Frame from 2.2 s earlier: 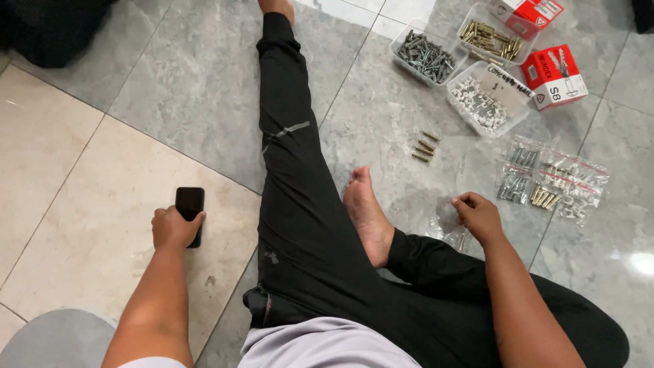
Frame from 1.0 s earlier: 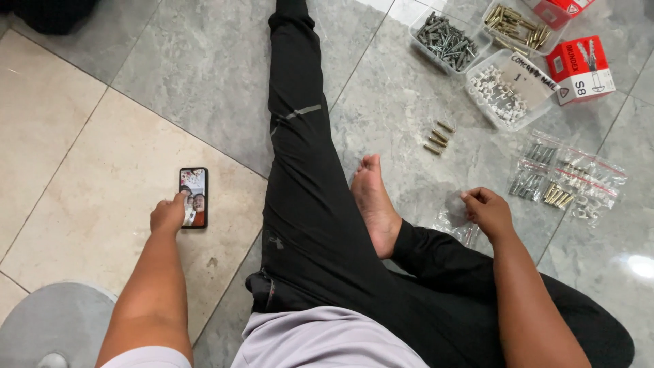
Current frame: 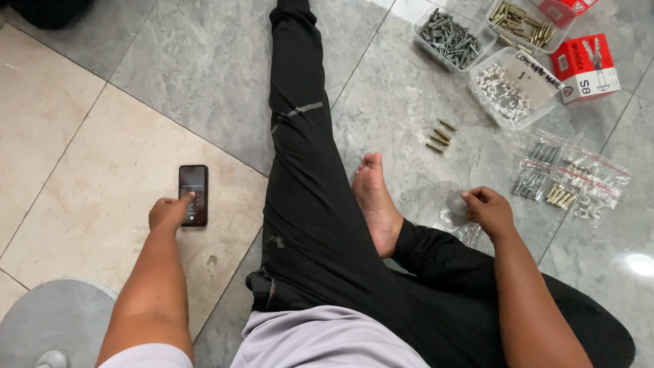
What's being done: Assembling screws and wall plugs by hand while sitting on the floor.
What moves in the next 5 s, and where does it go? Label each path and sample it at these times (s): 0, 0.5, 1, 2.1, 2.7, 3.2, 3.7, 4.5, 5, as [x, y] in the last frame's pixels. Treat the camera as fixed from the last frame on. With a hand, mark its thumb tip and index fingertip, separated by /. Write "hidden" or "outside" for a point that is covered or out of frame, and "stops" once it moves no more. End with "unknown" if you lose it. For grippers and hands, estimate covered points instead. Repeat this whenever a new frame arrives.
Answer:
left hand: [195, 196]/[178, 206] [191, 196]/[179, 205] [188, 198]/[178, 205] [197, 201]/[178, 207] [189, 197]/[178, 206] [193, 208]/[179, 206] [197, 209]/[179, 205] [190, 209]/[177, 205] [189, 210]/[179, 205]

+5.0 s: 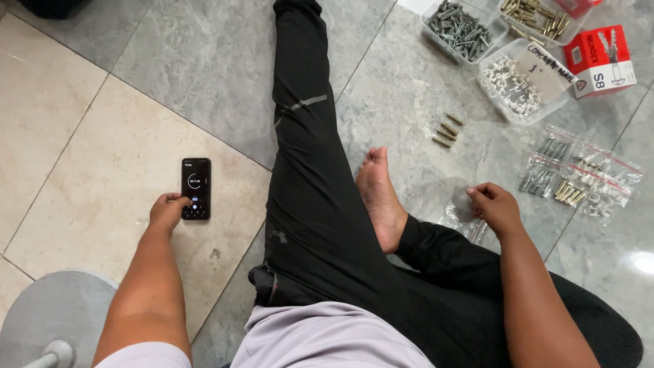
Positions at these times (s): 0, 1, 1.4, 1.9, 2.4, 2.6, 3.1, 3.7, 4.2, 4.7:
left hand: [192, 203]/[182, 198] [363, 120]/[367, 108] [461, 73]/[474, 60] [522, 22]/[524, 32] [516, 37]/[515, 41] [525, 36]/[522, 33] [541, 26]/[523, 21] [508, 28]/[513, 32] [524, 3]/[518, 9] [518, 6]/[505, 12]
right hand: [468, 191]/[470, 194] [493, 184]/[490, 186] [476, 180]/[474, 180] [468, 177]/[469, 182] stops

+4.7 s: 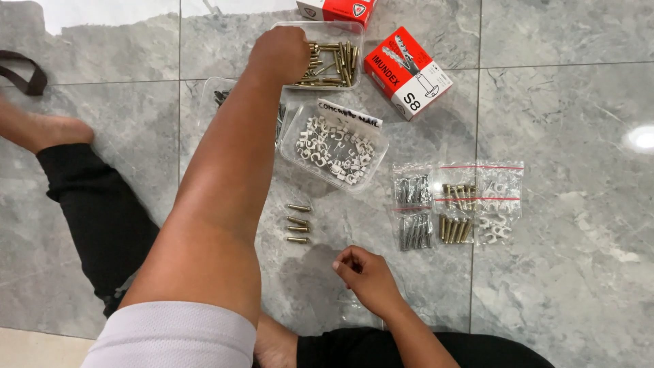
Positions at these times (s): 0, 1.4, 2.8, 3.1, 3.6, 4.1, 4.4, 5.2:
bunch of brass screws: hidden hidden hidden hidden hidden outside [311, 340] [318, 336]
left hand: [301, 45]/[297, 52] [304, 35]/[318, 54] [295, 51]/[290, 67] [308, 39]/[302, 59] [290, 185]/[292, 181] [312, 352]/[317, 354] [315, 335]/[341, 322] [323, 330]/[335, 310]
right hand: [336, 264]/[337, 271] [335, 265]/[336, 272] [339, 262]/[341, 269] [340, 260]/[342, 266] [349, 261]/[342, 251] outside/[299, 365] [343, 333]/[340, 321] [354, 316]/[343, 318]

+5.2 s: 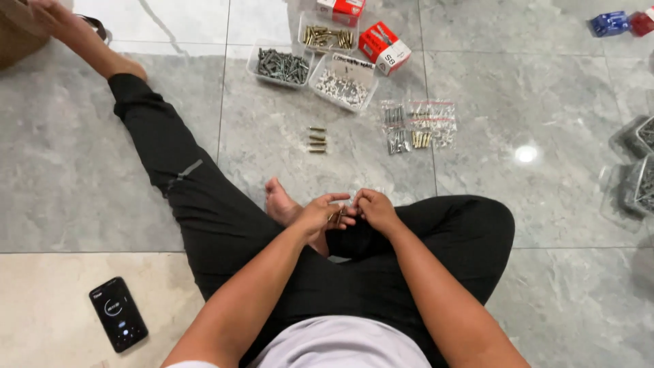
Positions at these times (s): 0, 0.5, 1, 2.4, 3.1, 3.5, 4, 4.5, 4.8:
bunch of brass screws: [337, 216] [337, 216] [340, 210] [346, 209] [345, 212] [345, 208] [336, 202] stops
left hand: [343, 205]/[348, 197] [346, 206]/[350, 197] [340, 201]/[350, 197] [344, 210]/[353, 195] [345, 207]/[352, 195] [342, 202]/[348, 199] [332, 195]/[334, 189] [333, 198]/[344, 195] [333, 198]/[343, 202]
right hand: [361, 202]/[353, 205] [348, 214]/[345, 207] [349, 208]/[348, 204] [357, 199]/[353, 196] [354, 196]/[350, 195] [355, 194]/[353, 196] [350, 200]/[349, 203] stops

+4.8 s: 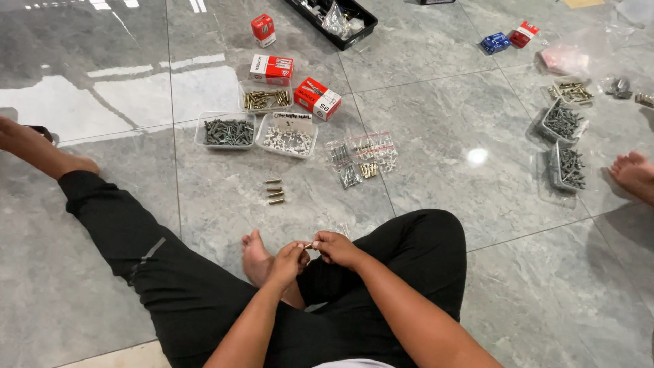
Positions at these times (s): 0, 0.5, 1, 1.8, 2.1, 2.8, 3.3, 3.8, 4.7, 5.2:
left hand: [301, 243]/[312, 245] [309, 243]/[312, 252] [309, 243]/[312, 252] [310, 241]/[314, 253] [310, 242]/[312, 252] [311, 242]/[313, 247] [310, 245]/[311, 243] [313, 249]/[312, 240] [308, 239]/[313, 245] [311, 242]/[317, 248]

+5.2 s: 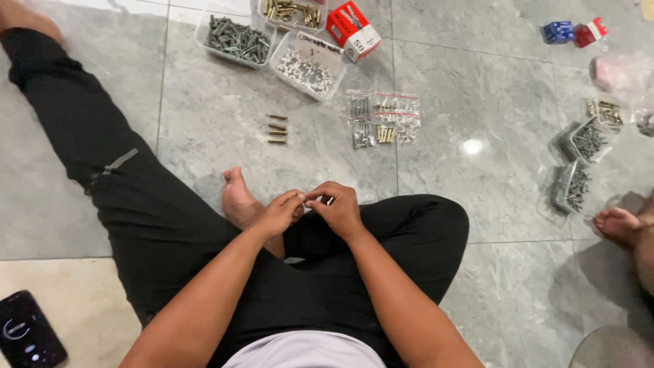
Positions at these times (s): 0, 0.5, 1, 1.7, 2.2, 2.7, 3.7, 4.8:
left hand: [305, 194]/[310, 203] [305, 195]/[306, 207] [305, 193]/[310, 212] [305, 193]/[318, 214] [280, 183]/[275, 159] [298, 284]/[348, 247] [306, 187]/[316, 200] [311, 190]/[307, 201]
right hand: [305, 202]/[306, 194] [307, 199]/[306, 193] [305, 200]/[303, 195] [300, 202]/[299, 195] [309, 192]/[308, 188] [317, 189]/[315, 187] [319, 188]/[318, 179] [310, 194]/[305, 182]

